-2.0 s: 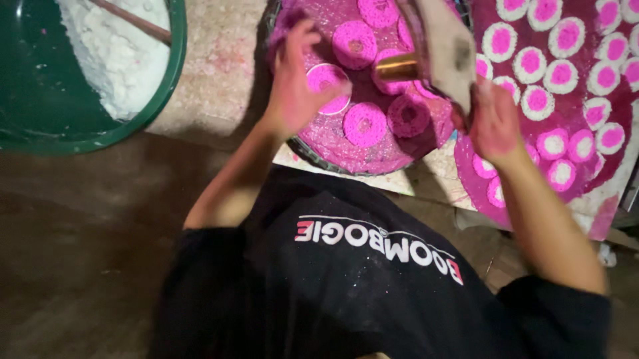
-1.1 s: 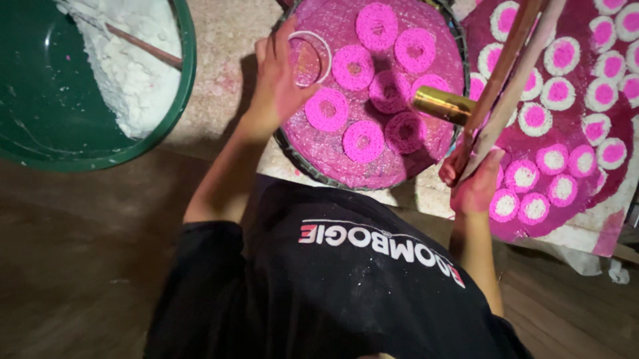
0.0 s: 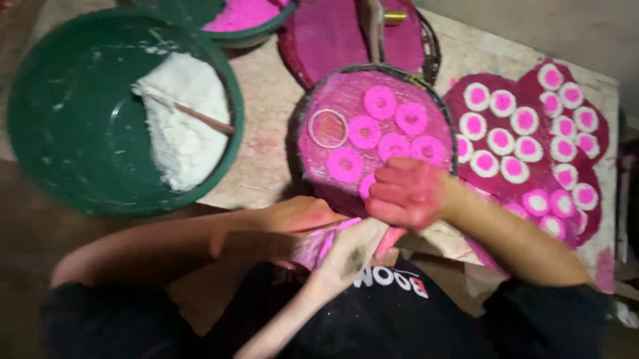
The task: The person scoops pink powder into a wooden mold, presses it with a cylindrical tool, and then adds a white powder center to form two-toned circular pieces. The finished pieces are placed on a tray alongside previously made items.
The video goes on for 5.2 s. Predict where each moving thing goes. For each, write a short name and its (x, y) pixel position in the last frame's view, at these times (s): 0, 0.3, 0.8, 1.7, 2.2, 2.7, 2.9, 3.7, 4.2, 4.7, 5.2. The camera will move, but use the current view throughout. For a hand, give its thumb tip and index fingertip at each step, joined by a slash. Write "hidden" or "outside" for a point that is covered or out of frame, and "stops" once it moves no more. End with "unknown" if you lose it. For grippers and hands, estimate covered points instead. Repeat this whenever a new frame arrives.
wooden press with brass nozzle, pink-stained: (334, 254) (254, 318) (122, 192) (38, 172) (40, 160) (104, 119) (126, 123) (131, 120) (92, 76) (89, 67) (111, 70)
wooden spatula with pink paste: hidden (285, 17) (285, 17) (249, 35) (239, 79) (221, 106) (208, 104) (202, 130) (146, 119) (170, 108) hidden
left hand: (327, 258)/(352, 229) (243, 307)/(259, 276) (82, 215)/(137, 178) (86, 194)/(82, 179) (85, 180)/(69, 160) (115, 121)/(101, 80) (127, 152)/(118, 97) (149, 132)/(138, 98) (113, 77)/(53, 25) (116, 69)/(60, 18) (132, 105)/(136, 97)
right hand: (366, 252)/(377, 205) (297, 314)/(307, 281) (239, 132)/(247, 124) (275, 57)/(263, 41) (259, 87)/(232, 77) (259, 107)/(250, 105) (230, 104)/(220, 89) (174, 150)/(162, 130) (179, 143)/(152, 106) (190, 125)/(177, 98) (192, 25)/outside

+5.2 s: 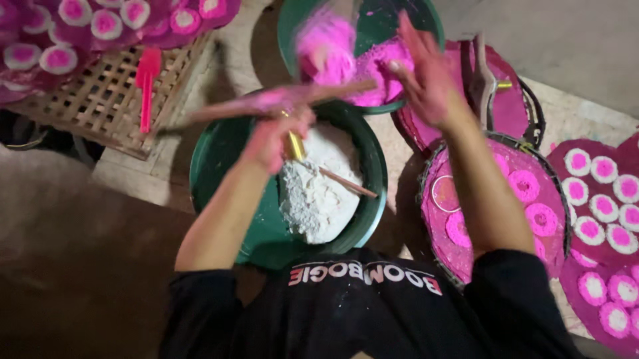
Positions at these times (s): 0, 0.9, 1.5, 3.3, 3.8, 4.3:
wooden press with brass nozzle, pink-stained: (295, 95) (365, 189) (638, 196) (509, 159) (518, 153) (520, 164)
left hand: (302, 124)/(304, 117) (377, 232)/(397, 212) (462, 145)/(456, 127) unknown
right hand: (392, 63)/(402, 18) (398, 226)/(424, 169) (605, 253)/(598, 213) (558, 172)/(538, 196) (554, 168)/(542, 179) (560, 184)/(553, 212)

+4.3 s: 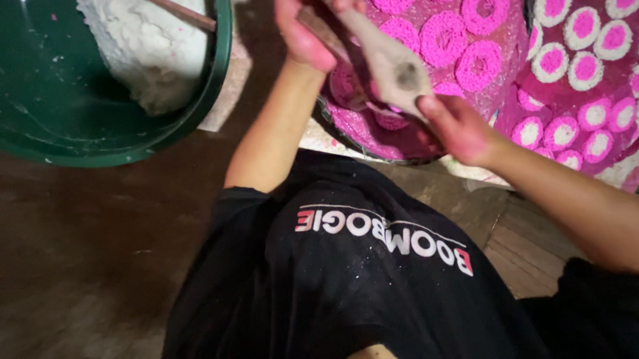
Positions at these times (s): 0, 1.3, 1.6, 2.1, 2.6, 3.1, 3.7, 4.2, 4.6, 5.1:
wooden press with brass nozzle, pink-stained: (384, 65) outside outside stops
wooden press with brass nozzle, white-stained: hidden outside outside outside (299, 232) outside outside outside outside outside
white plastic ring mold: (351, 86) (253, 133) (241, 137) (227, 120) stops
wooden spatula with white paste: (185, 13) (185, 13) (185, 13) (185, 13) (185, 13) (185, 13) (181, 3) outside outside (160, 6)
left hand: outside (271, 163)/(240, 106) (257, 152)/(231, 107) (272, 164)/(277, 139) (324, 210)/(334, 160) outside/(216, 325) outside outside outside outside
right hand: (428, 99)/(420, 132) outside outside outside (382, 246)/(350, 184) outside/(275, 332) outside (113, 51)/(101, 24) outside (67, 51)/(18, 40)

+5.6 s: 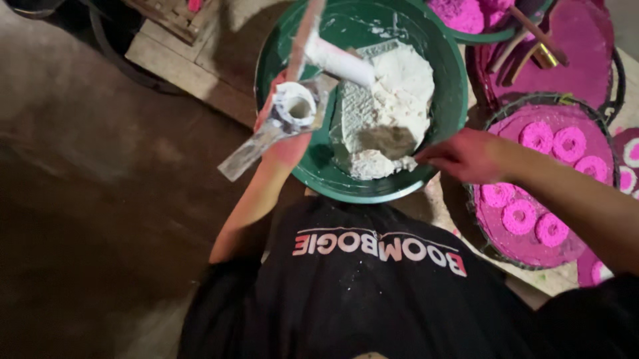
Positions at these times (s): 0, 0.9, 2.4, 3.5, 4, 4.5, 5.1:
wooden press with brass nozzle, white-stained: (298, 90) (313, 91) (296, 85) (289, 54) (297, 55) (319, 64) (446, 136)
wooden spatula with white paste: (411, 160) (380, 116) (378, 93) (352, 113) (357, 99) (373, 88) (393, 103)
left hand: (317, 101)/(288, 66) (328, 113)/(327, 74) (305, 89)/(292, 40) (318, 58)/(290, 3) (319, 60)/outside (316, 58)/(302, 6) (397, 183)/(426, 165)
right hand: (432, 165)/(417, 160) (461, 135)/(448, 123) (463, 121)/(449, 104) (379, 138)/(369, 110) (377, 133)/(368, 112) (399, 120)/(393, 95) (563, 116)/(522, 43)

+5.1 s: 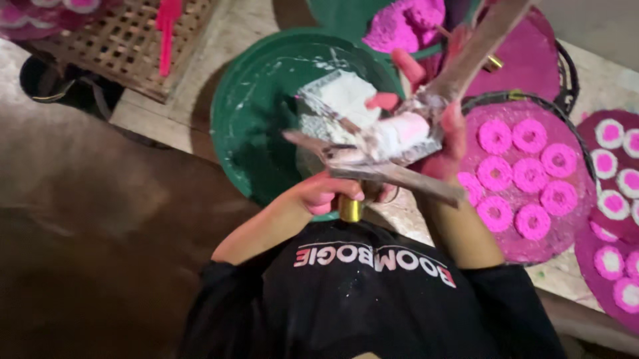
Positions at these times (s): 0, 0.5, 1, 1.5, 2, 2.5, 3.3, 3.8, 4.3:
wooden press with brass nozzle, white-stained: (384, 150) (459, 223) (521, 174) (519, 177) (495, 173) (530, 186) (526, 178) (508, 162) (515, 161)
left hand: (354, 198)/(379, 178) (445, 234)/(461, 213) (505, 198)/(512, 164) (461, 112)/(485, 120) (437, 107)/(455, 118) (468, 122)/(489, 125) unknown
right hand: (461, 118)/(428, 65) (496, 246)/(510, 223) (583, 231)/(537, 217) (586, 199)/(539, 227) (537, 201)/(515, 221) (592, 215)/(550, 238) (573, 194)/(536, 202) (548, 184)/(536, 200) (574, 197)/(519, 195)

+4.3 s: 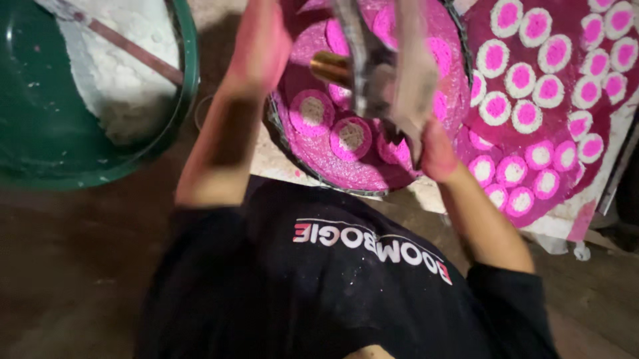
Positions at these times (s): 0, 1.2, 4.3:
wooden press with brass nozzle, white-stained: (384, 75) (373, 107) (440, 106)
right hand: (438, 124)/(390, 118) (426, 127)/(399, 150) (479, 132)/(458, 160)

